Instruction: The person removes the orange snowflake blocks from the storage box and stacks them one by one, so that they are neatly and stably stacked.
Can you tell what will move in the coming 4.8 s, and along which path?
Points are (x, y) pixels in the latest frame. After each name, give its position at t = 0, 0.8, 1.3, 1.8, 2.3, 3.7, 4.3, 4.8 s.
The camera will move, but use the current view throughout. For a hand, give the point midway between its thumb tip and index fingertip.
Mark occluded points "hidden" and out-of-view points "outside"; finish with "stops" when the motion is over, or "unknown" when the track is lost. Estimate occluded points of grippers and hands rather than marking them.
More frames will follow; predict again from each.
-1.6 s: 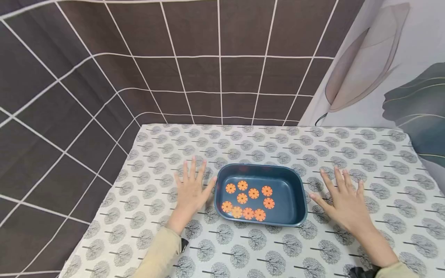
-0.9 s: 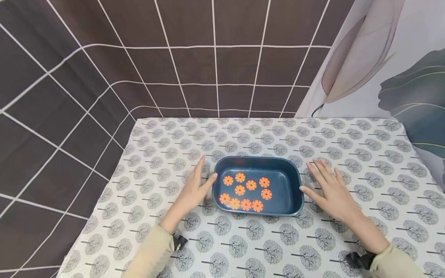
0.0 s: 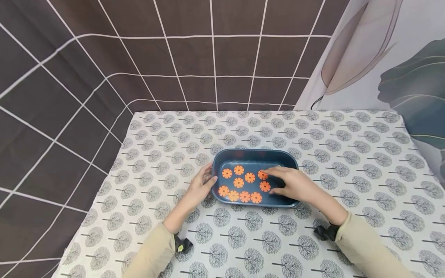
orange snowflake block: (265, 186) (265, 186) (264, 187) (266, 189) (264, 188) (297, 178) (313, 181) (314, 185)
right hand: (269, 183) (265, 188) (265, 189) (266, 190) (264, 189) (298, 181) (313, 183) (314, 188)

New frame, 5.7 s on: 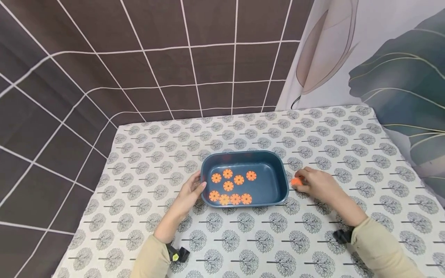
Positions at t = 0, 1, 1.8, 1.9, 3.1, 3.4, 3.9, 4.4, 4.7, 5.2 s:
orange snowflake block: (251, 175) (251, 175) (251, 175) (251, 175) (252, 178) (252, 178) (252, 178) (258, 177) (266, 171) (286, 165)
right hand: (298, 182) (276, 166) (253, 176) (251, 176) (254, 180) (252, 180) (253, 181) (259, 179) (269, 173) (288, 168)

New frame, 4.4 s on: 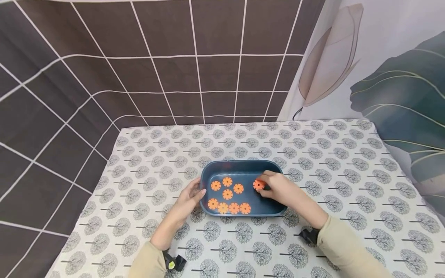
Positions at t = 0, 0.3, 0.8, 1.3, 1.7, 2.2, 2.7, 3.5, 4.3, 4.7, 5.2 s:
orange snowflake block: (259, 185) (267, 180) (287, 175) (299, 183) (298, 189) (297, 193) stops
right hand: (260, 188) (269, 182) (289, 178) (301, 185) (301, 191) (300, 196) (300, 197) (297, 188) (270, 179) (252, 196) (246, 206)

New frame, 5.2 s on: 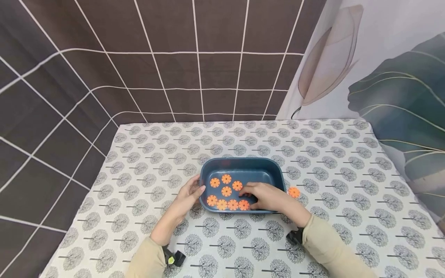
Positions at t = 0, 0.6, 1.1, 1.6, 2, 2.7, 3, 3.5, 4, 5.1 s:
orange snowflake block: (244, 205) (244, 205) (244, 204) (245, 203) (249, 197) (267, 191) (277, 187) (292, 185) (295, 189) (294, 191)
right hand: (245, 203) (246, 207) (245, 206) (245, 207) (251, 200) (269, 194) (279, 191) (294, 189) (298, 192) (297, 194)

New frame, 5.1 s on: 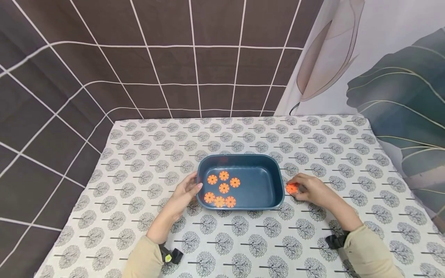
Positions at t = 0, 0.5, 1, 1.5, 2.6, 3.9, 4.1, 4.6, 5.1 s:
right hand: (294, 191) (294, 191) (292, 183) (277, 175) (238, 181) (235, 186) stops

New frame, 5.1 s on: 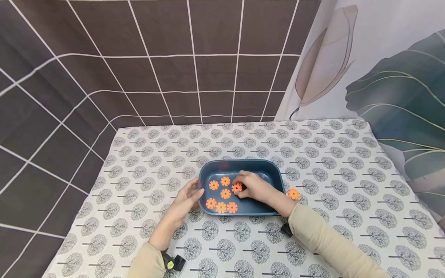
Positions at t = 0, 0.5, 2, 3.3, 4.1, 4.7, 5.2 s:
orange snowflake block: (236, 188) (245, 178) (294, 187) (294, 192) (294, 192) hidden hidden
right hand: (235, 190) (245, 182) (295, 190) (295, 195) (294, 191) (281, 175) (256, 183)

